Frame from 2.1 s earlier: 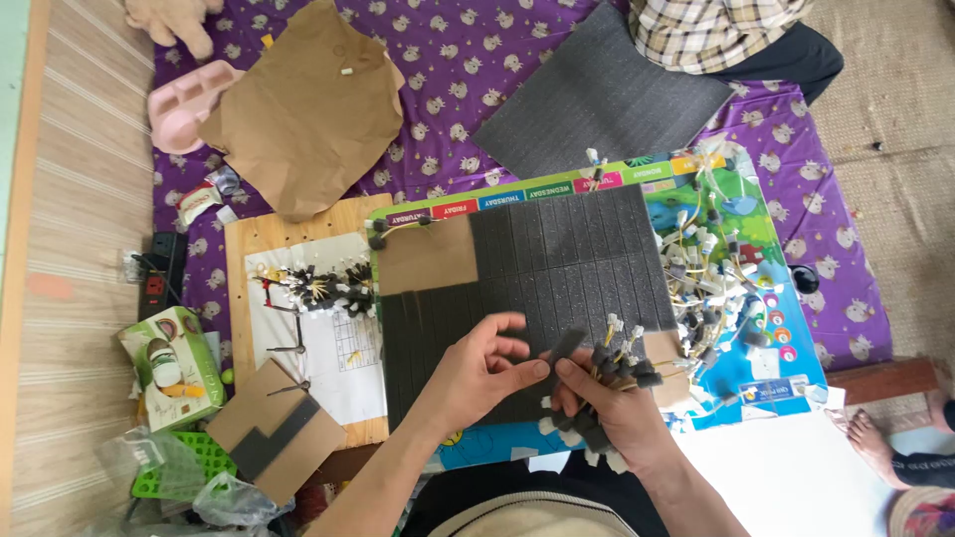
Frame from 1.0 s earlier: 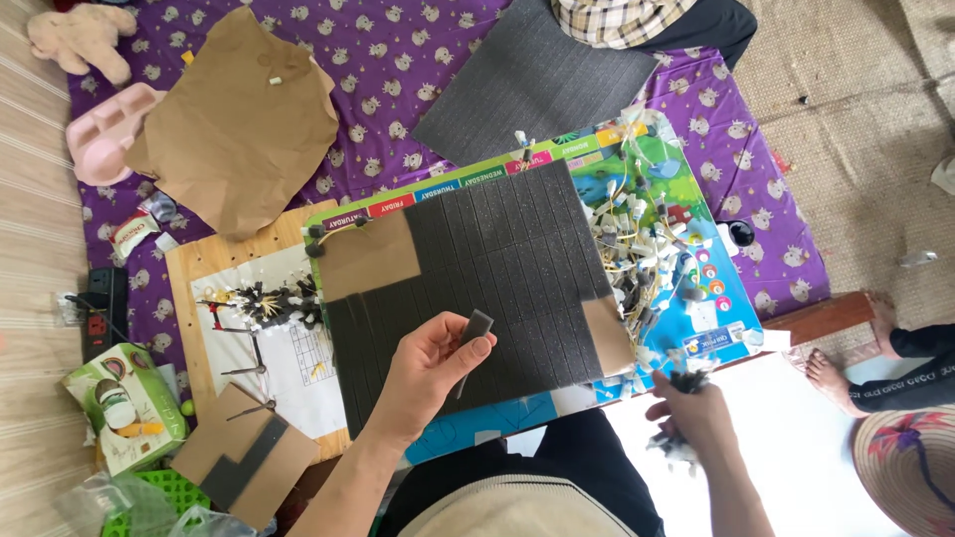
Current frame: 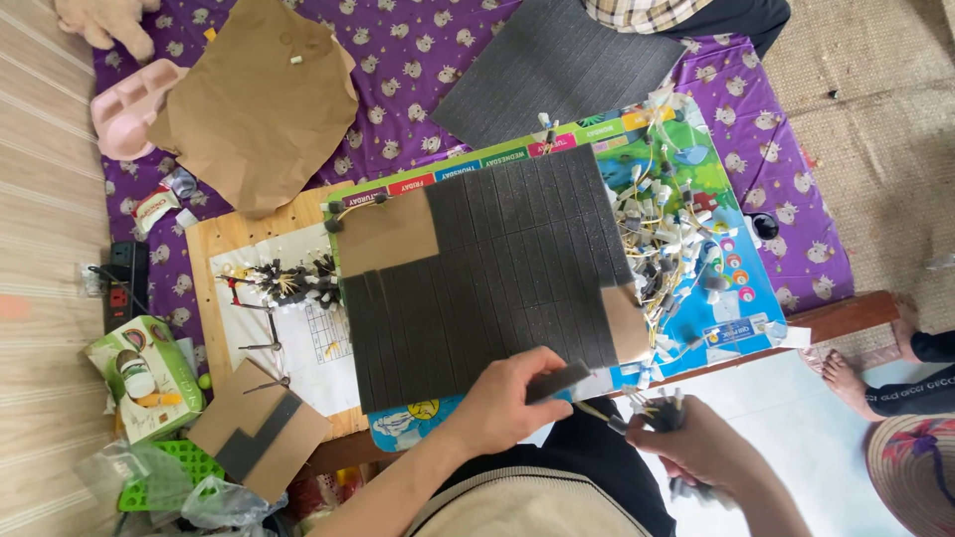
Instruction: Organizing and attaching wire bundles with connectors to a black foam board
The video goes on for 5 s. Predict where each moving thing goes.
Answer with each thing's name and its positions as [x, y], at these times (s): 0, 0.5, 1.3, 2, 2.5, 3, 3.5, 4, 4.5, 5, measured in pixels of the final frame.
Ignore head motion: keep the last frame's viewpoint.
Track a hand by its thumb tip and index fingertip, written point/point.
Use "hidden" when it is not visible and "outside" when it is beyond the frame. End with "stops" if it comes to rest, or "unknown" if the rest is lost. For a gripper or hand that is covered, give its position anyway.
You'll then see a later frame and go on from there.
bundle of foam-wrapped connector wires: [675, 445] [611, 413] [597, 379] [608, 397] [598, 408] [625, 430] [623, 443] [624, 404] [630, 406] [631, 429]
dark foam strip: [558, 382] [479, 296] [484, 300] [542, 332] [532, 353] [513, 375] [512, 390] [540, 370] [559, 352] [549, 364]
yellow wire with white connectors: [597, 413] [516, 315] [516, 325] [522, 323] [516, 318] [490, 378] [489, 404] [506, 368] [521, 334] [495, 331]
left hand: [568, 409]/[566, 387] [515, 309]/[497, 300] [498, 317]/[496, 323] [541, 339]/[542, 358] [541, 331]/[526, 364] [475, 304]/[497, 282] [500, 348]/[502, 357] [554, 421]/[534, 400] [526, 382]/[539, 363] [529, 390]/[526, 309]
right hand: [630, 439]/[644, 449] [561, 388]/[542, 366] [571, 332]/[556, 312] [561, 352]/[564, 346] [539, 374]/[544, 361] [564, 415]/[563, 388] [548, 433]/[547, 426] [566, 367]/[574, 361] [585, 377]/[583, 363] [563, 393]/[567, 378]

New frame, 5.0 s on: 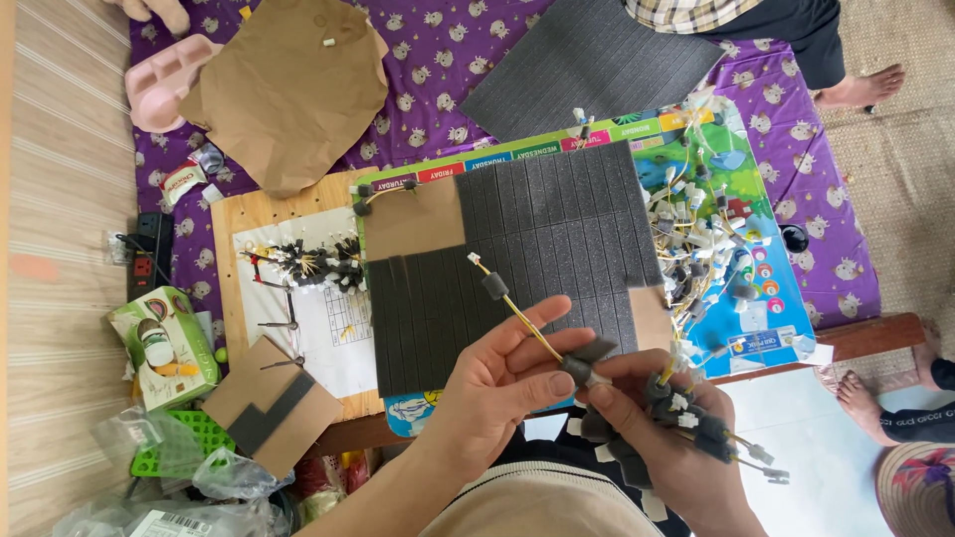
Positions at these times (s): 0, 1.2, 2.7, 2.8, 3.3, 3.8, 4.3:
bundle of foam-wrapped connector wires: [664, 433] [664, 426] [784, 450] [808, 453] [693, 412] [723, 371] [647, 353]
yellow wire with white connectors: [530, 324] [515, 342] hidden hidden hidden hidden hidden
yellow wire with white connectors: hidden hidden hidden hidden [699, 318] [713, 299] [642, 241]
left hand: [566, 385]/[563, 304] [582, 401]/[577, 298] [708, 391]/[657, 392] [698, 377]/[682, 373] [718, 317]/[697, 321] [721, 292]/[704, 286] [493, 246]/[460, 228]
right hand: [595, 391]/[600, 377] [612, 380]/[608, 371] [766, 402]/[746, 386] [805, 400]/[778, 390] [686, 359]/[677, 351] [707, 316]/[700, 299] [654, 301]/[639, 298]

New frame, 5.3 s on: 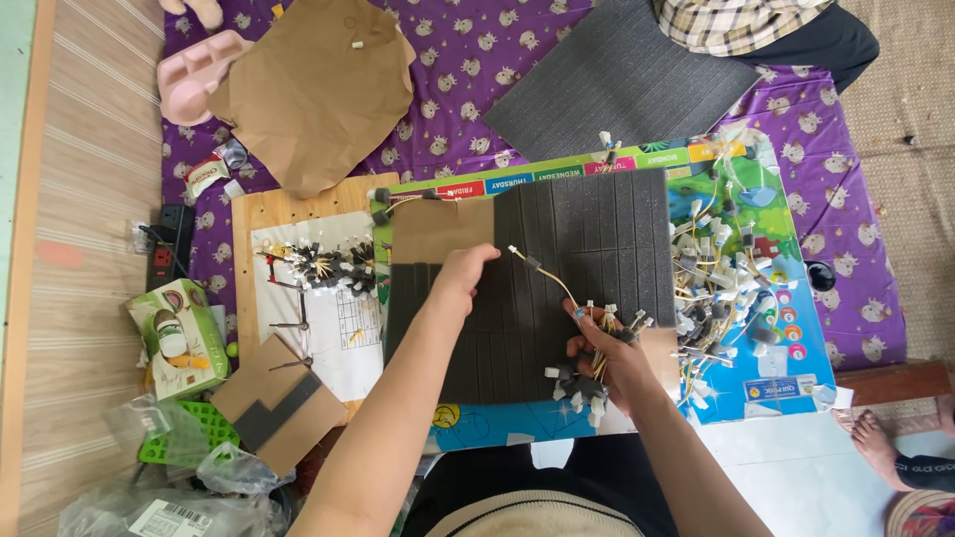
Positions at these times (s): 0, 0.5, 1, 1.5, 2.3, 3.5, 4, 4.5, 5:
bundle of foam-wrapped connector wires: [597, 362] [603, 373] [596, 377] [576, 371] [599, 387] [597, 421] [595, 419] [613, 427] [616, 453]
black foam board with brown backing: [530, 292] [530, 292] [538, 313] stops
yellow wire with white connectors: [552, 277] [557, 285] [547, 288] [529, 290] [612, 266] [515, 300] [511, 300] [508, 307] [473, 376]
dark foam strip: hidden hidden hidden [490, 257] [538, 308] [559, 347] [557, 347] [563, 357] [531, 380]
left hand: [502, 251]/[493, 256] [442, 212]/[438, 200] [504, 291]/[488, 287] [478, 250]/[487, 255] [525, 312]/[487, 332] [560, 360]/[552, 372] [556, 357]/[552, 369] [542, 372]/[552, 366] [520, 327]/[538, 318]
right hand: [582, 315]/[574, 313] [586, 326]/[578, 323] [579, 328]/[559, 320] [559, 329]/[553, 328] [603, 334]/[595, 323] [588, 359]/[573, 348] [580, 357]/[565, 346] [603, 367]/[585, 355] [572, 425]/[572, 405]

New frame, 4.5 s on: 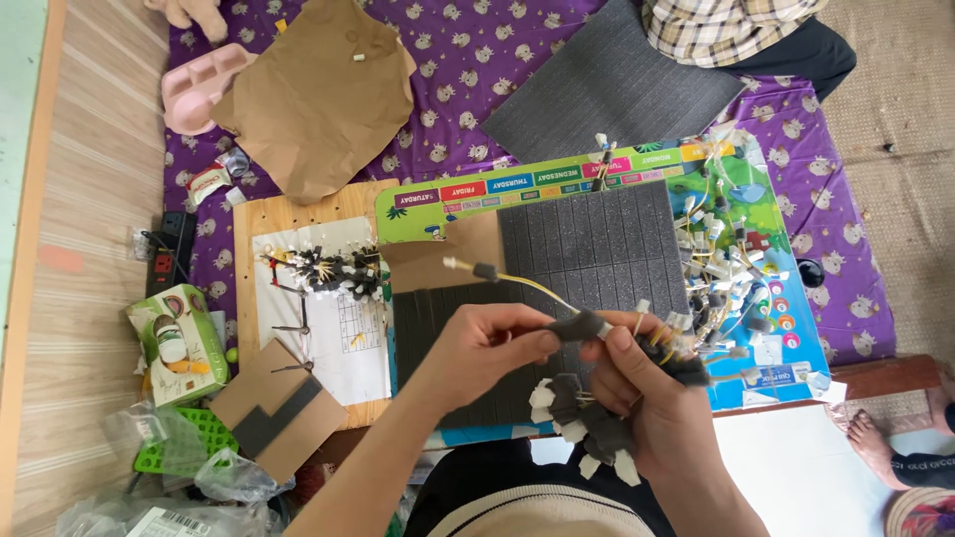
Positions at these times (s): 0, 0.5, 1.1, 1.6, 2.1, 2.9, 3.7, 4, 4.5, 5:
bundle of foam-wrapped connector wires: [627, 391] [630, 416] [638, 406] [645, 399] [636, 411] [653, 405] [694, 409] [803, 433] [867, 417] [792, 316]
yellow wire with white connectors: [522, 280] [489, 348] [517, 313] [541, 284] [517, 314] [494, 354] [656, 414] hidden hidden hidden
dark foam strip: [576, 327] [547, 348] [574, 359] [594, 337] [573, 344] [580, 352] hidden hidden hidden hidden
yellow wire with white connectors: hidden hidden hidden hidden hidden hidden hidden hidden [808, 260] [730, 258]
left hand: [556, 340]/[566, 337] [537, 294]/[553, 288] [597, 343]/[598, 325] [575, 388]/[582, 386] [566, 365]/[578, 289] [584, 387]/[588, 310] [658, 422]/[639, 435] [754, 257]/[749, 271] [794, 276]/[791, 284] [710, 246]/[712, 249]
right hand: [616, 334]/[597, 325] [586, 391]/[585, 374] [592, 369]/[589, 356] [638, 327]/[622, 328] [609, 366]/[610, 353] [612, 355]/[613, 364] [663, 360]/[682, 331] [795, 381]/[781, 354] [889, 362]/[875, 338] [761, 308]/[770, 281]

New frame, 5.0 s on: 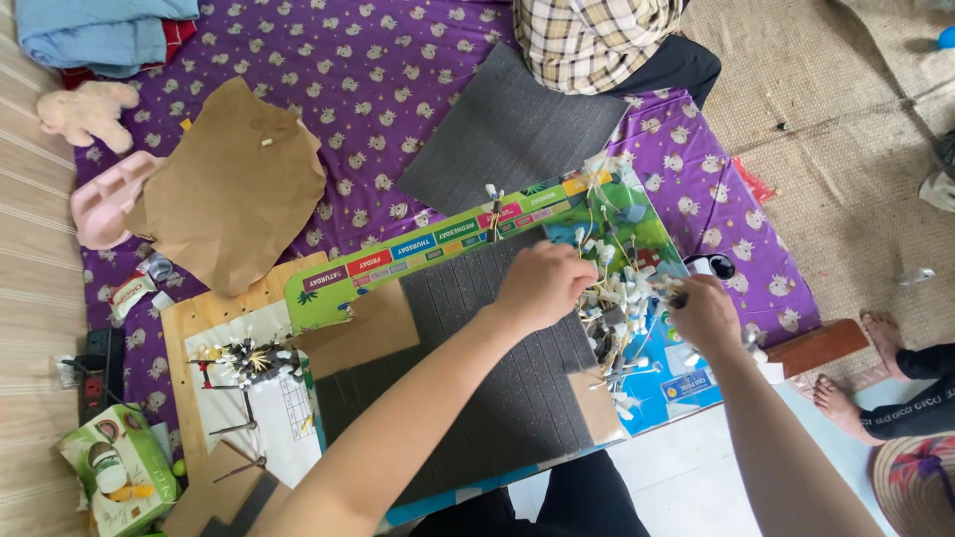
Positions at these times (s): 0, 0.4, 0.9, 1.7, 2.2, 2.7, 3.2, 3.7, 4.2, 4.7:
bundle of foam-wrapped connector wires: [698, 316] [699, 334] [506, 395] [517, 390] [512, 395] [505, 423] [509, 424] [500, 454] [499, 470] [501, 469]
yellow wire with white connectors: [609, 286] [639, 281] [454, 340] [460, 352] [453, 363] [476, 354] [461, 315] [445, 414] [431, 404] [414, 425]
dark foam strip: hidden hidden hidden [419, 320] [395, 308] [411, 395] [386, 370] [433, 416] [438, 430] [450, 438]
left hand: [589, 279]/[593, 280] [644, 255]/[639, 277] [450, 348]/[418, 336] [410, 330]/[424, 313] [388, 282]/[376, 304] [424, 375]/[404, 406] [387, 389]/[400, 383] [424, 432]/[425, 448] [435, 436]/[433, 460] [431, 438]/[445, 423]
right hand: [671, 314]/[673, 286] [651, 310]/[642, 300] [480, 361]/[470, 357] [495, 367]/[488, 366] [484, 375]/[478, 379] [527, 384]/[515, 385] [499, 361]/[486, 354] [469, 416]/[468, 415] [451, 448]/[460, 443] [478, 431]/[475, 428]

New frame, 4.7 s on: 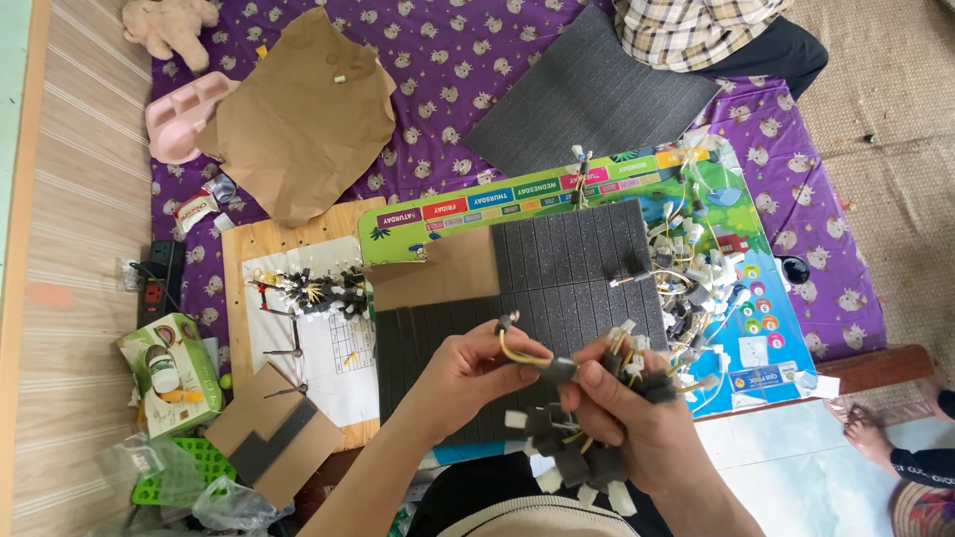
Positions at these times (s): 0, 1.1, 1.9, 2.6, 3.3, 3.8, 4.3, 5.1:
bundle of foam-wrapped connector wires: [609, 410] [635, 412] [638, 417] [633, 410] [627, 404] [686, 413] [758, 414] [746, 376]
yellow wire with white connectors: [519, 355] [549, 432] [519, 326] [508, 366] [572, 381] hidden hidden hidden
dark foam strip: [555, 373] [589, 407] [573, 346] [569, 370] hidden hidden hidden hidden
yellow wire with white connectors: [580, 178] [580, 178] [580, 178] [580, 178] [580, 178] [580, 178] [591, 163] [531, 177]
left hand: [535, 370]/[551, 359] [582, 419]/[595, 408] [565, 398]/[569, 328] [580, 397]/[595, 351] [582, 429]/[547, 446] [656, 272]/[650, 255] [603, 169]/[603, 185] [529, 179]/[534, 180]
right hand: [587, 370]/[583, 367] [593, 363]/[609, 379] [603, 369]/[605, 373] [601, 355]/[594, 375] [598, 356]/[566, 335] [667, 355]/[650, 350] [755, 356]/[732, 354] [730, 320]/[707, 315]

